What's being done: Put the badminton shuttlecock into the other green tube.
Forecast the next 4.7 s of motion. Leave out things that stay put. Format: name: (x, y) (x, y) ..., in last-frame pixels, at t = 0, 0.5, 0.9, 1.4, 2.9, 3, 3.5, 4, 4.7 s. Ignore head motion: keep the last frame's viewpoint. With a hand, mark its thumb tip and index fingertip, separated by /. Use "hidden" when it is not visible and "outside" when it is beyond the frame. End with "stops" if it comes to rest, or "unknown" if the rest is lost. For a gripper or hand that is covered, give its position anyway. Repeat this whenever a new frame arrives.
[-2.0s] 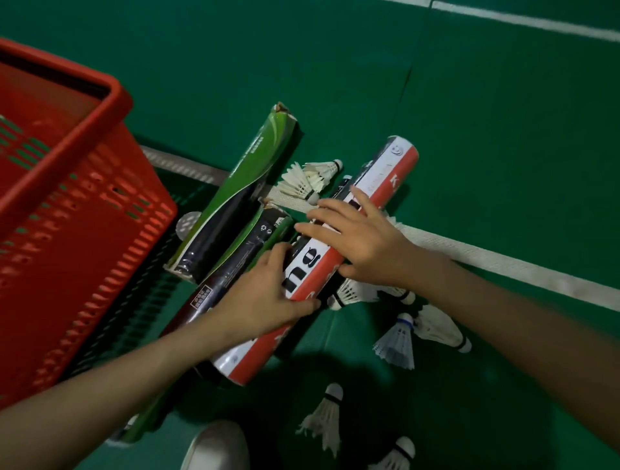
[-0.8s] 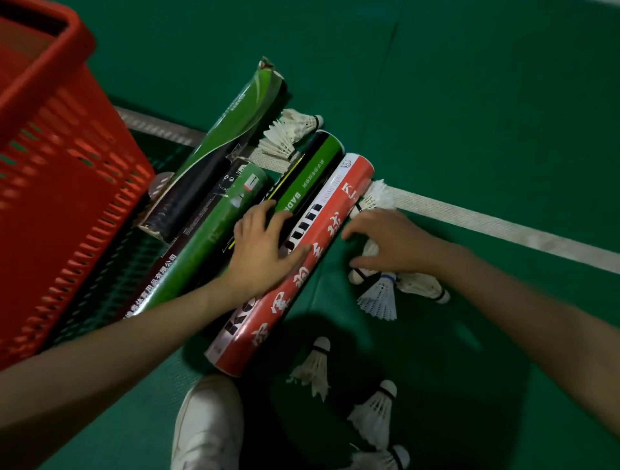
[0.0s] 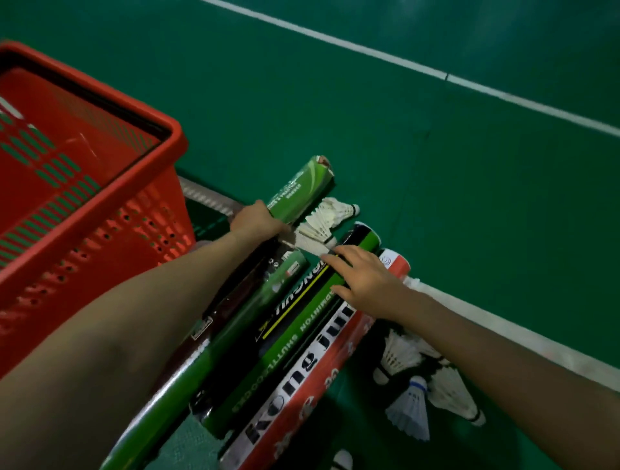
green and navy tube with torn rim: (263, 225) (365, 229) (508, 288) (589, 376) outside outside (610, 413) (608, 415) (567, 356)
white feather shuttlecock: (413, 301) (413, 301) (413, 301) (413, 301) hidden hidden (418, 301) (442, 267) (470, 264)
white feather shuttlecock: (395, 357) (395, 357) (395, 357) (395, 357) (488, 308) (492, 307) hidden hidden hidden
left hand: (294, 229)/(264, 214) (404, 218)/(366, 192) (482, 287)/(476, 251) (488, 291)/(474, 251) (505, 323)/(494, 290) (513, 315)/(482, 275) (408, 290)/(410, 269) (445, 272)/(433, 259) (476, 270)/(466, 252)
right hand: (329, 284)/(321, 250) (401, 186)/(392, 197) (469, 224)/(491, 217) (506, 349)/(527, 301) (495, 371)/(521, 317) (496, 366)/(522, 312) (483, 348)/(503, 302) (485, 357)/(504, 308) (467, 321)/(483, 275)

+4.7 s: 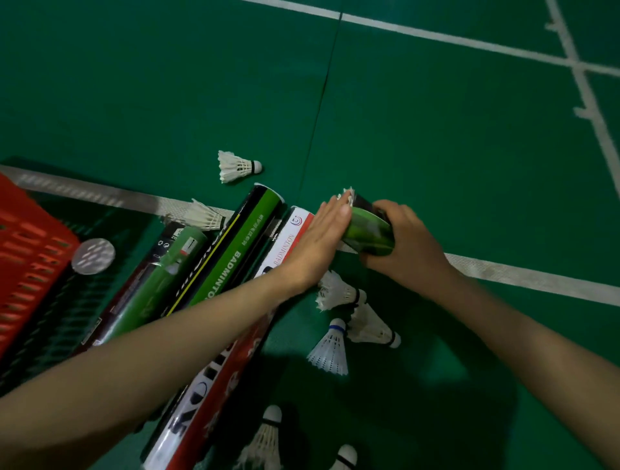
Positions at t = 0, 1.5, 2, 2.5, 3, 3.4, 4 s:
green and navy tube with torn rim: (431, 264) (440, 283) (433, 288) (402, 241) (403, 248) (427, 275) (470, 289)
white feather shuttlecock: (238, 167) (320, 223) hidden hidden hidden hidden hidden
white feather shuttlecock: (203, 216) (203, 216) (203, 216) (209, 219) (234, 170) (295, 216) (366, 237)
left hand: (348, 203)/(349, 188) (325, 239)/(331, 181) (353, 214)/(350, 185) (220, 202)/(224, 196) (239, 178)/(236, 160) (307, 214)/(316, 194) (368, 206)/(356, 195)
right hand: (360, 256)/(368, 208) (357, 268)/(367, 212) (342, 269)/(351, 212) (341, 229)/(352, 190) (340, 234)/(349, 192) (343, 256)/(352, 202) (386, 275)/(391, 226)

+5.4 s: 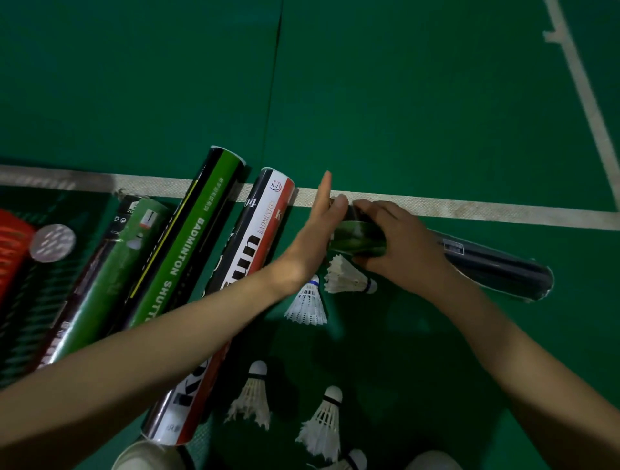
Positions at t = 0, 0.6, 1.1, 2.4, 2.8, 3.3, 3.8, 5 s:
green and navy tube with torn rim: (444, 255) (449, 246) (451, 244) (485, 227) (477, 221) (453, 241) (448, 262) (420, 335)
white feather shuttlecock: (348, 277) (348, 277) (348, 277) (348, 277) (353, 259) (291, 166) (320, 212) hidden
blue-banded plastic shuttlecock: (307, 303) (309, 302) (297, 203) (364, 183) (363, 167) (344, 176) (336, 199) hidden
frayed white feather shuttlecock: (251, 394) (251, 394) (251, 394) (251, 394) (251, 394) (251, 394) (251, 394) (257, 360)
left hand: (340, 196)/(330, 173) (325, 294)/(299, 252) (311, 197)/(307, 189) (338, 232)/(346, 225) (349, 268)/(348, 247) (287, 192)/(275, 157) (323, 231)/(333, 181) (265, 374)/(253, 337)
right hand: (351, 256)/(355, 196) (362, 240)/(364, 187) (362, 240)/(367, 183) (391, 222)/(398, 171) (390, 214)/(405, 161) (365, 231)/(382, 163) (356, 255)/(366, 186) (334, 360)/(319, 305)

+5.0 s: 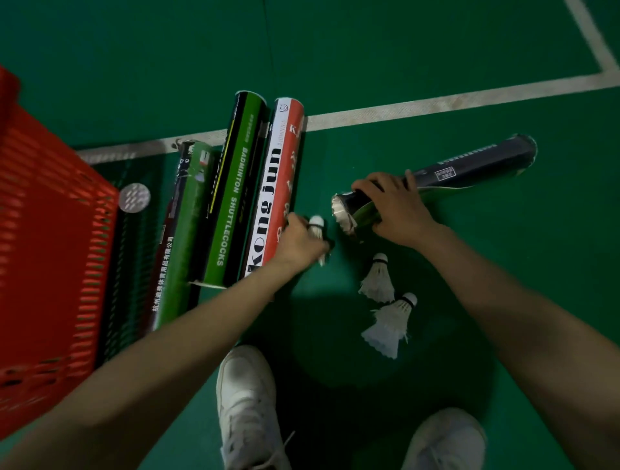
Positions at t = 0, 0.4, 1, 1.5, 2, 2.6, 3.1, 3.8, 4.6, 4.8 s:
green and navy tube with torn rim: (438, 180) (424, 205) (478, 206) (483, 213) (463, 232) (457, 239) (458, 235) (473, 231) (473, 232) (468, 226)
frayed white feather shuttlecock: (317, 235) (312, 206) (363, 193) (368, 204) hidden hidden hidden hidden hidden hidden
white feather shuttlecock: (378, 278) (378, 278) (378, 278) (358, 255) (332, 231) (342, 226) hidden hidden hidden hidden
white feather shuttlecock: (397, 314) (397, 314) (397, 314) (397, 314) (397, 314) (397, 314) (397, 314) (391, 304) (314, 191) (299, 193)
white plastic shuttlecock: (384, 338) (384, 338) (384, 338) (384, 338) (384, 338) (384, 338) (384, 338) (372, 332) (322, 233) (311, 229)
left hand: (325, 243)/(309, 221) (325, 220)/(317, 189) (327, 190)/(322, 195) (363, 252)/(351, 248) (331, 239)/(339, 216) (331, 189)/(329, 170) (364, 186)/(353, 164) (394, 317)/(370, 290) (323, 213)/(302, 202) (318, 211)/(285, 203)
right hand: (375, 224)/(355, 184) (350, 234)/(339, 183) (393, 218)/(388, 170) (399, 224)/(392, 178) (383, 253)/(375, 202) (379, 258)/(375, 201) (371, 241)/(369, 187) (388, 238)/(380, 191) (385, 241)/(378, 193) (380, 235)/(376, 184)

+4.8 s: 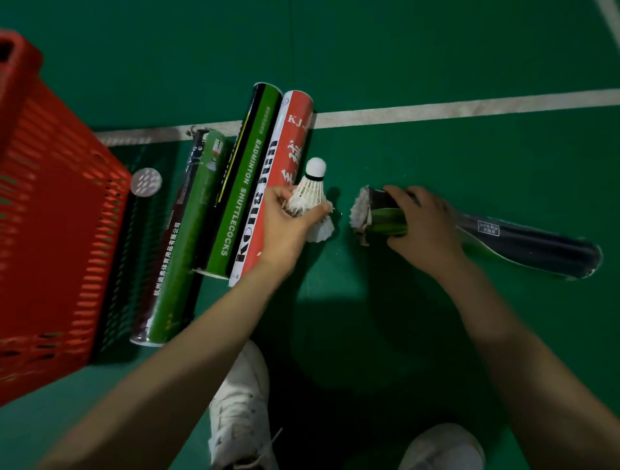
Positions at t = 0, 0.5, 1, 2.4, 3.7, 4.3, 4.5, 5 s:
green and navy tube with torn rim: (482, 235) (476, 230) (457, 223) (441, 218) (396, 195) (367, 188) (360, 186) (347, 182)
white feather shuttlecock: (309, 188) (327, 206) (332, 194) (321, 192) hidden hidden hidden hidden
white plastic shuttlecock: (319, 226) (301, 235) (287, 216) (289, 195) (272, 175) (238, 161) (229, 165) hidden
left hand: (326, 208)/(293, 196) (328, 220)/(329, 184) (305, 178)/(293, 172) (261, 198)/(299, 169) (303, 165)/(258, 137) (266, 169)/(240, 154) (259, 172)/(241, 158) (195, 195)/(181, 182)
right hand: (388, 238)/(389, 185) (386, 234)/(388, 177) (369, 228)/(368, 168) (358, 230)/(354, 169) (314, 212)/(303, 152) (293, 209)/(282, 149) (289, 211)/(273, 154) (267, 200)/(254, 147)

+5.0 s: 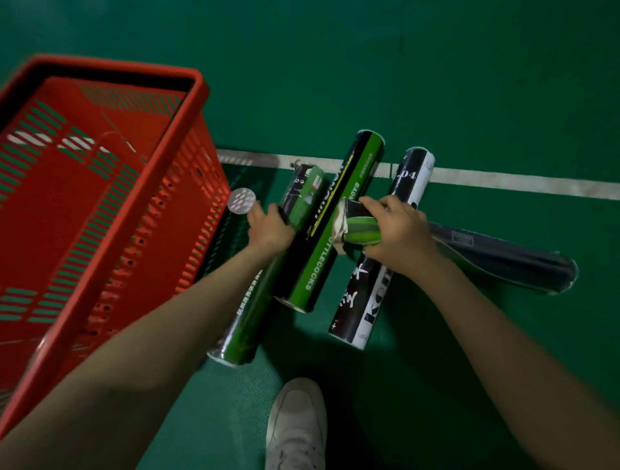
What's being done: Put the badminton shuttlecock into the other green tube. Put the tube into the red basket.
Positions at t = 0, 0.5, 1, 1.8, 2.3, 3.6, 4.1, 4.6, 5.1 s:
red and white tube: (383, 248) (383, 248) (383, 248) (383, 248) (383, 248) (384, 230) (336, 169) outside outside
green and navy tube with torn rim: (455, 247) (431, 235) (429, 240) (443, 248) (443, 251) (460, 228) (422, 141) (8, 68) outside
round white tube lid: (241, 201) (242, 199) (257, 176) (335, 210) (330, 212) (428, 316) (424, 281) (47, 283) outside
left hand: (290, 224)/(278, 209) (262, 207)/(255, 211) (259, 192)/(260, 185) (355, 218)/(334, 177) (364, 214)/(327, 181) (400, 305)/(362, 237) (359, 237)/(327, 175) outside outside
right hand: (364, 246)/(363, 194) (342, 226)/(343, 173) (343, 238)/(340, 185) (356, 250)/(359, 187) (357, 250)/(368, 187) (420, 280)/(471, 245) (405, 222)/(450, 154) outside/(114, 48) outside

